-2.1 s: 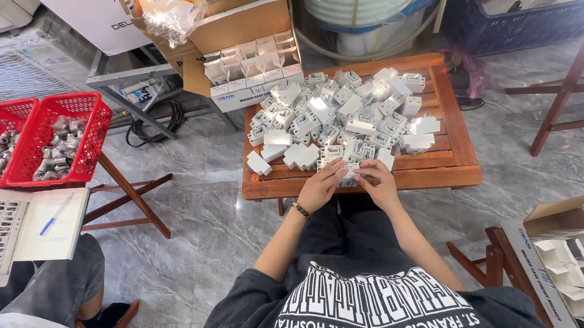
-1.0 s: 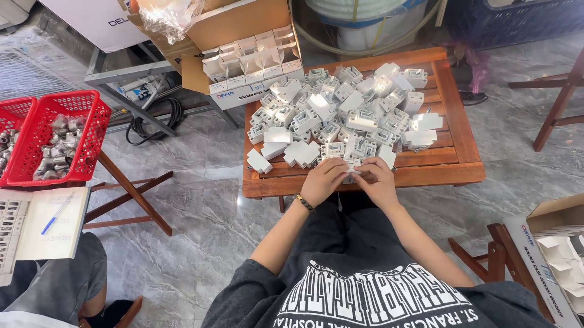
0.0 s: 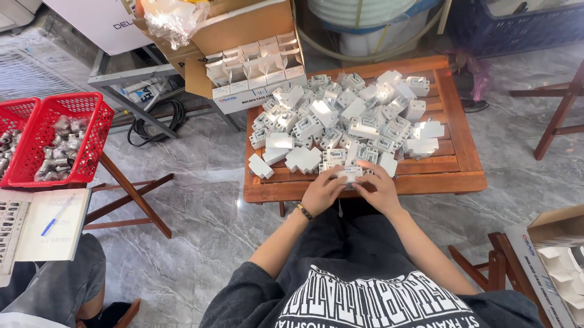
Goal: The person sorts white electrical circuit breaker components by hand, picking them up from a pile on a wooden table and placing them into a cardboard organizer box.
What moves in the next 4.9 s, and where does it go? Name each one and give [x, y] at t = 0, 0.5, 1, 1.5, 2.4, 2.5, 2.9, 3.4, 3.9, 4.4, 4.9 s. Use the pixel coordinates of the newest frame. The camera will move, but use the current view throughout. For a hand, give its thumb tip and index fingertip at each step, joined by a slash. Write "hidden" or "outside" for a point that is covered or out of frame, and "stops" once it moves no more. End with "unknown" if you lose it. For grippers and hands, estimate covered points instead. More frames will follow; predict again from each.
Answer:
small white product box: [350, 175] [344, 179] [213, 76] [222, 72] [210, 66] [212, 68] [217, 73] [222, 87] stops
small white product box: hidden hidden hidden hidden hidden hidden hidden hidden hidden [245, 52] [348, 186]
left hand: [343, 184]/[346, 178] [339, 189]/[343, 165] [201, 81]/[206, 63] [210, 71]/[215, 55] [196, 71]/[197, 52] [196, 72]/[200, 55] [198, 70]/[213, 55] [213, 94]/[223, 81] [229, 79]/[224, 81] [220, 54]/[223, 62] [333, 185]/[333, 189]
right hand: [352, 181]/[355, 178] [351, 191]/[359, 170] [350, 198]/[349, 192] [353, 198]/[351, 192] [354, 197]/[351, 192] [353, 198]/[351, 193] [354, 198]/[351, 193] [353, 199]/[351, 194] [353, 198]/[350, 193] [351, 199]/[349, 194] [356, 204]/[366, 183]

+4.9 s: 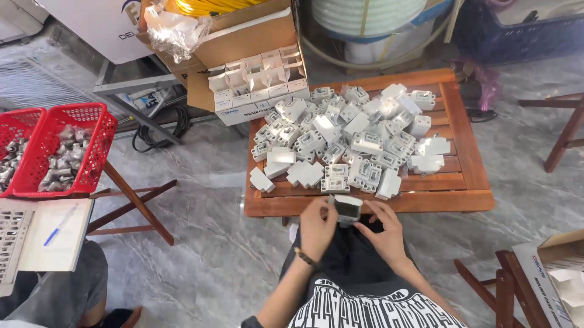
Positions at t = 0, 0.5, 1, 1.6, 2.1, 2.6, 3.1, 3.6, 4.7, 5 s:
small white product box: [347, 209] [367, 206] [362, 202] [361, 207] stops
white circuit breaker: [335, 184] [335, 184] [335, 184] [333, 190] [326, 165] [361, 187] [362, 189] stops
left hand: [333, 204]/[332, 208] [353, 204]/[350, 203] [334, 193]/[330, 188] [334, 198]/[328, 184] [334, 175]/[312, 163] [376, 207]/[350, 180] [369, 211]/[368, 193] [372, 217]/[363, 170] [373, 213]/[375, 199] [370, 203]/[359, 166]
right hand: [355, 223]/[365, 201] [367, 208]/[377, 193] [367, 211]/[379, 198] [371, 220]/[372, 212] [378, 174]/[361, 164] [374, 175]/[354, 179] [376, 176]/[361, 163] [381, 175]/[353, 179] [380, 179]/[364, 173] [376, 180]/[357, 177]

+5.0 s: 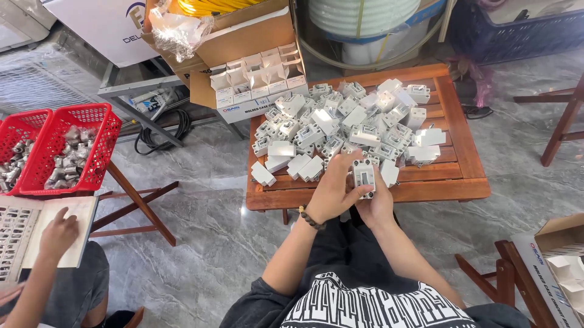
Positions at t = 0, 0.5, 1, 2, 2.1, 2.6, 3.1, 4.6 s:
white circuit breaker: [364, 178] [361, 189] [365, 176] [356, 181] [356, 182] [356, 181] [353, 179] [357, 176]
left hand: [371, 185]/[359, 149] [352, 204]/[360, 164] [355, 188]/[351, 164] [361, 191]/[349, 171] [359, 191]/[349, 171] [356, 190]/[350, 169] [356, 188]/[349, 164] [351, 188]/[344, 166]
right hand: [376, 166]/[357, 164] [367, 170]/[349, 167] [388, 174]/[373, 161] [371, 176]/[357, 166] [372, 179]/[362, 164] [364, 188]/[370, 176] [364, 183]/[372, 178] [385, 173]/[371, 167]

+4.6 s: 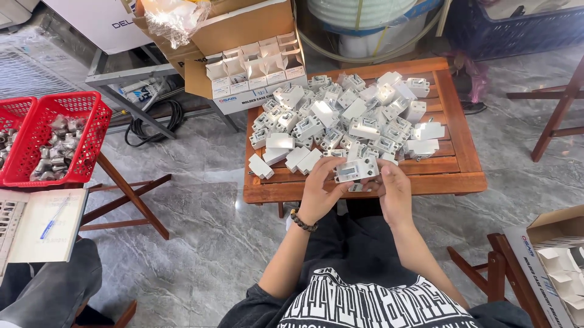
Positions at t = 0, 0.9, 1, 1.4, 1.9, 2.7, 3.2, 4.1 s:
small white product box: [359, 187] [359, 187] [359, 187] [367, 188] [359, 177] [351, 176] [350, 176] hidden
white circuit breaker: [357, 169] [364, 182] [364, 179] [356, 171] [352, 170] hidden hidden hidden
small clear bag of screws: hidden hidden hidden hidden hidden hidden [414, 158] [364, 178]
left hand: [351, 180]/[344, 158] [365, 188]/[362, 167] [364, 188]/[362, 168] [359, 182]/[357, 162] [348, 180]/[350, 166] [345, 184]/[343, 163] [338, 183]/[338, 168] [364, 190]/[360, 184]
right hand: [385, 166]/[371, 160] [380, 171]/[374, 168] [381, 174]/[372, 167] [377, 186]/[368, 170] [363, 180]/[361, 161] [401, 162]/[403, 160] [407, 159]/[408, 160] [389, 175]/[367, 166]

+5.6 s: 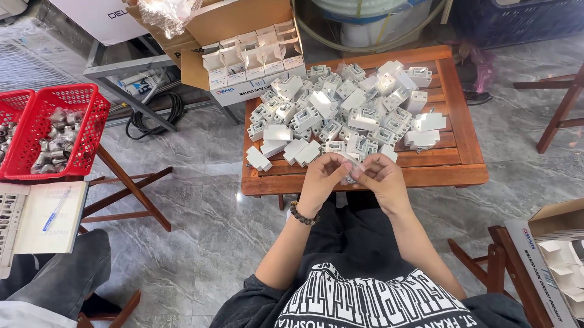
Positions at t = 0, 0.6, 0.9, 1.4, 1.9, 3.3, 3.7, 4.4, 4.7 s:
left hand: [349, 163]/[347, 164] [349, 160]/[349, 160] [350, 162]/[349, 162] [354, 166]/[353, 165] [342, 159]/[346, 156] [350, 176]/[356, 170] [349, 169]/[350, 164] [344, 164]/[339, 154] [343, 171]/[344, 160]
right hand: [352, 173]/[359, 165] [353, 174]/[361, 155] [353, 172]/[363, 159] [373, 156]/[354, 164] [364, 166]/[359, 164] [363, 165]/[361, 164] [363, 164]/[356, 161] [356, 170]/[357, 164] [359, 168]/[359, 165]

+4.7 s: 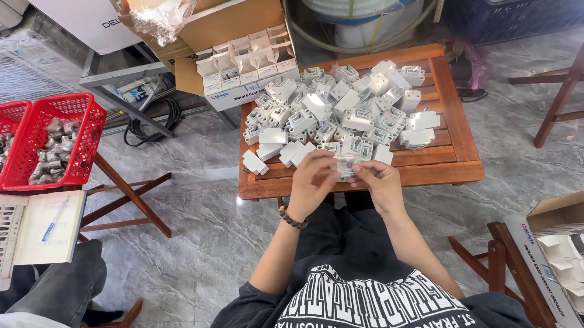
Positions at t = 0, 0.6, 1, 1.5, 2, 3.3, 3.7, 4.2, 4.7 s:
left hand: [338, 171]/[338, 160] [336, 168]/[339, 165] [336, 164]/[337, 162] [338, 164]/[337, 161] [345, 167]/[343, 168] [311, 159]/[314, 153] [329, 160]/[329, 151] [336, 161]/[337, 150] [333, 170]/[341, 162]
right hand: [354, 168]/[354, 165] [357, 164]/[355, 162] [354, 168]/[352, 165] [350, 163]/[351, 157] [352, 166]/[358, 160] [366, 160]/[363, 160] [351, 159]/[354, 152] [347, 162]/[350, 156] [352, 170]/[350, 161]

